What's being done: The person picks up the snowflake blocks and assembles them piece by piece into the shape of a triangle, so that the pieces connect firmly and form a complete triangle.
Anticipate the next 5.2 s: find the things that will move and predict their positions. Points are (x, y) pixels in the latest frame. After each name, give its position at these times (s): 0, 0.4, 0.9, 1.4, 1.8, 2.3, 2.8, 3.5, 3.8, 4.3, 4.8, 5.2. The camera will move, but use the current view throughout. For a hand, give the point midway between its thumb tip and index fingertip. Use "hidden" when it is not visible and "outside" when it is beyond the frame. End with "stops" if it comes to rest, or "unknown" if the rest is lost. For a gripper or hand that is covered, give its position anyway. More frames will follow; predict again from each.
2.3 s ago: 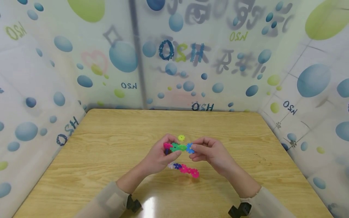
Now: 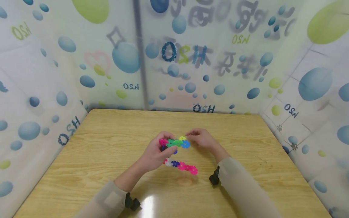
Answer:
multicolored snowflake block chain: (171, 153) (171, 151) (173, 152) (172, 152) (173, 153) (174, 154) (173, 154) (175, 156) (175, 156) (175, 158) (175, 158) (179, 155)
light blue snowflake block: (185, 144) (185, 142) (186, 143) (186, 143) (188, 144) (187, 146) (188, 146) (188, 148) (187, 149) (187, 150) (189, 150) (192, 147)
yellow snowflake block: (183, 139) (183, 139) (185, 139) (192, 143) (196, 145) (198, 147) (197, 147) (196, 148) (196, 148) (195, 149) (196, 148) (199, 146)
left hand: (173, 144) (171, 143) (174, 143) (173, 143) (174, 144) (175, 146) (175, 146) (182, 148) stops
right hand: (184, 137) (181, 137) (183, 138) (188, 143) (192, 143) (196, 147) (195, 148) (195, 149) (194, 149) (193, 150) (195, 150) (198, 147)

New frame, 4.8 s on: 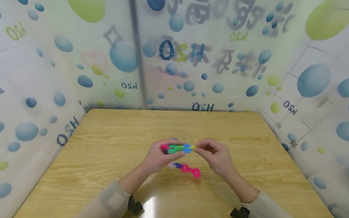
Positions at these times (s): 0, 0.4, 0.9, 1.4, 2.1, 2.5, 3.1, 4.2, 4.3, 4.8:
light blue snowflake block: (187, 148) (191, 146) (185, 145) (176, 140) (175, 142) (176, 142) (180, 143) (184, 148) stops
yellow snowflake block: (193, 147) (196, 144) (191, 143) (184, 137) (182, 139) (183, 139) (186, 141) (190, 145) stops
dark blue snowflake block: (174, 151) (174, 151) (174, 151) (174, 151) (177, 152) (189, 155) (198, 145) stops
left hand: (181, 148) (180, 146) (184, 146) (176, 141) (175, 142) (176, 142) (179, 144) (183, 148) stops
right hand: (193, 148) (196, 146) (189, 144) (189, 135) (177, 154) (185, 154) (195, 144) stops

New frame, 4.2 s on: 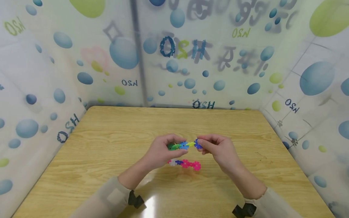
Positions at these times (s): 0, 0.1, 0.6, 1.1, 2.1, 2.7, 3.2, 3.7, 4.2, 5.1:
multicolored snowflake block chain: (176, 156) (176, 156) (175, 155) (176, 156) (176, 150) (182, 149) (185, 150) (184, 154) (182, 155) (176, 151)
light blue snowflake block: (184, 146) (184, 146) (184, 145) (184, 145) (175, 133) (177, 134) (178, 138) hidden hidden hidden
yellow snowflake block: (191, 144) (191, 143) (191, 144) (191, 143) (181, 130) (182, 130) (184, 134) (181, 138) (176, 141) (168, 141)
dark blue snowflake block: (198, 144) (198, 143) (198, 143) (197, 144) (187, 126) (188, 126) (189, 130) (185, 134) (181, 137) (172, 137)
left hand: (184, 147) (184, 146) (184, 146) (184, 146) (174, 133) (176, 134) (179, 138) (179, 141) (182, 139) (177, 142)
right hand: (195, 140) (195, 140) (194, 140) (194, 140) (197, 151) (196, 148) (196, 141) (192, 142) (188, 145) (187, 136)

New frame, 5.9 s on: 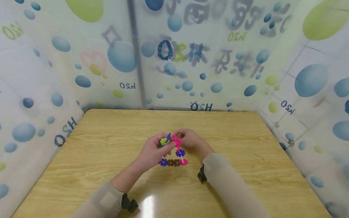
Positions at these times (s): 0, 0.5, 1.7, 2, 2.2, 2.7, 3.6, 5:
multicolored snowflake block chain: (172, 152) (175, 155) (183, 160) (183, 160) (183, 160) (180, 166) (177, 168) (181, 161)
yellow snowflake block: (164, 141) (168, 144) (177, 149) (178, 149) (177, 148) (178, 146) (177, 145) (172, 138)
dark blue snowflake block: (168, 137) (173, 141) (183, 146) (184, 146) (183, 145) (183, 143) (182, 142) hidden
blue snowflake block: hidden (182, 140) (192, 138) (190, 140) (189, 140) (188, 138) (186, 137) (180, 129)
left hand: (172, 143) (175, 146) (184, 152) (185, 152) (186, 151) (185, 146) (184, 144) (178, 137)
right hand: (172, 139) (177, 142) (191, 138) (189, 139) (188, 138) (187, 137) (188, 135) (199, 158)

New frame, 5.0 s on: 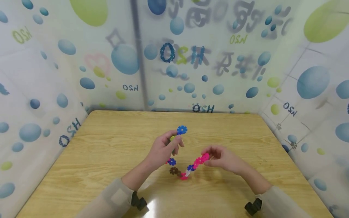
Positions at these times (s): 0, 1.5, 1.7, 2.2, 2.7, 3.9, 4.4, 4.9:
multicolored snowflake block chain: (182, 162) (186, 156) (186, 156) (186, 157) (186, 158) (194, 148) (193, 147) (186, 138)
light blue snowflake block: hidden hidden hidden hidden hidden (185, 139) (185, 137) (178, 130)
yellow snowflake block: (173, 139) hidden hidden (182, 145) (182, 145) (188, 133) (188, 131) (180, 124)
dark blue snowflake block: hidden hidden hidden hidden hidden (191, 126) (191, 125) (183, 118)
blue snowflake block: (182, 130) (185, 130) (184, 130) (185, 131) (185, 131) (195, 120) (195, 119) (186, 111)
left hand: (180, 138) (180, 129) (181, 129) (181, 130) (182, 130) (186, 159) (187, 160) (182, 151)
right hand: (200, 159) (185, 142) (185, 141) (185, 140) (184, 140) (193, 128) (193, 127) (188, 145)

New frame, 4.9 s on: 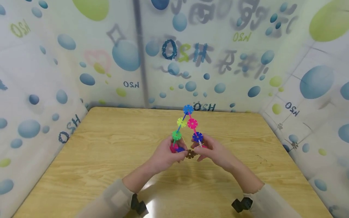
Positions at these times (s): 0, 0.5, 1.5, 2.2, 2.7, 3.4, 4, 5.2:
dark blue snowflake block: (185, 116) (180, 112) (179, 112) (179, 113) (179, 112) (184, 111) (188, 115) (191, 119)
blue snowflake block: (188, 110) (182, 106) (180, 105) (181, 106) (180, 105) (185, 104) (190, 109) (194, 114)
left hand: (184, 150) (183, 144) (184, 145) (184, 147) (183, 144) (185, 142) (183, 142) (178, 136)
right hand: (190, 144) (190, 150) (191, 148) (191, 150) (191, 146) (190, 146) (199, 138) (201, 140)

